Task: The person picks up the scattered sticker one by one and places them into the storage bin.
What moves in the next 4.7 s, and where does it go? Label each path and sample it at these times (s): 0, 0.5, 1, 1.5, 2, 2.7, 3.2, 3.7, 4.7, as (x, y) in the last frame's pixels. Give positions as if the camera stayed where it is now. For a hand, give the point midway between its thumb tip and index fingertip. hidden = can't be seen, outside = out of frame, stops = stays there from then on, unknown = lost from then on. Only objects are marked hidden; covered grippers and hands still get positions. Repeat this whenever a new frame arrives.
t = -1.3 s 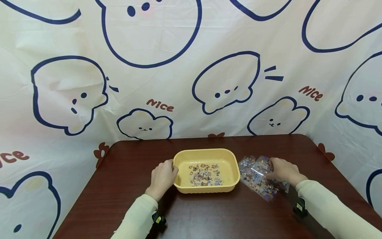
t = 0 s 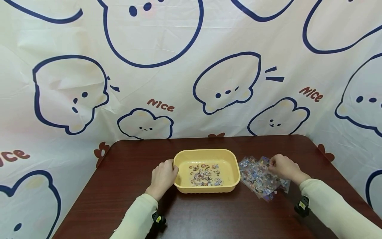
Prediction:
clear sticker sheet: (259, 174) (259, 172) (259, 169) (260, 166) (261, 161) (256, 158) (250, 159) (238, 159) (219, 166)
right hand: (267, 169) (265, 166) (266, 162) (268, 158) (268, 154) (263, 151) (254, 153) (243, 153) (226, 157)

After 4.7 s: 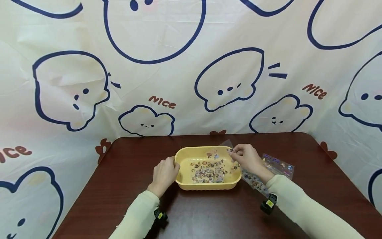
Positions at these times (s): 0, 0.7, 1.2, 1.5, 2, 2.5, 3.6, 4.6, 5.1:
clear sticker sheet: (220, 164) (213, 167) (210, 171) stops
right hand: (227, 154) (219, 160) (219, 164) (220, 164) (221, 165) (221, 166) (217, 164) (221, 161) (227, 160)

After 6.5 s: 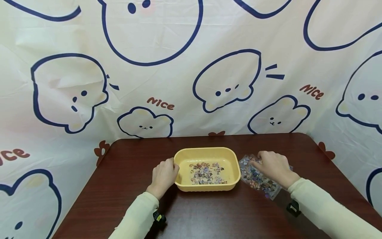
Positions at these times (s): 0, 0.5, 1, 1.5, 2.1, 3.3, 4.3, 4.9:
clear sticker sheet: (259, 175) (259, 175) (259, 174) (259, 174) (258, 172) (256, 162) (256, 155) (257, 148)
right hand: (251, 161) (254, 166) (258, 171) (259, 171) (259, 171) (259, 160) (264, 153) (267, 145)

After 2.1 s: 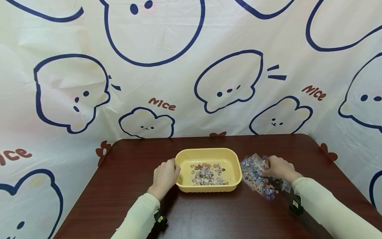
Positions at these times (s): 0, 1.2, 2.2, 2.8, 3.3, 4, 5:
clear sticker sheet: (260, 173) (257, 163) (258, 156) (259, 149) (253, 147) (239, 150) (224, 160)
right hand: (261, 172) (261, 161) (266, 154) (269, 146) (263, 145) (248, 149) (231, 158)

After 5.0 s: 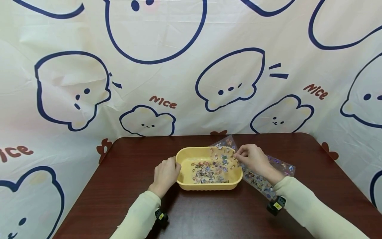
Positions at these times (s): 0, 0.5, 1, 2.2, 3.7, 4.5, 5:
clear sticker sheet: (224, 159) (218, 163) (212, 166) (205, 170) stops
right hand: (232, 157) (225, 161) (217, 165) (208, 172) (205, 174) (204, 170) (206, 167)

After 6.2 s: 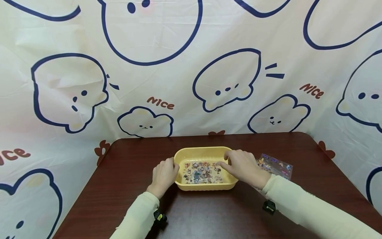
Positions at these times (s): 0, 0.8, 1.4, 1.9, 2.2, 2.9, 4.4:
right hand: (218, 162) (232, 159) (246, 157) (256, 159) (261, 164) (263, 172) (261, 171)

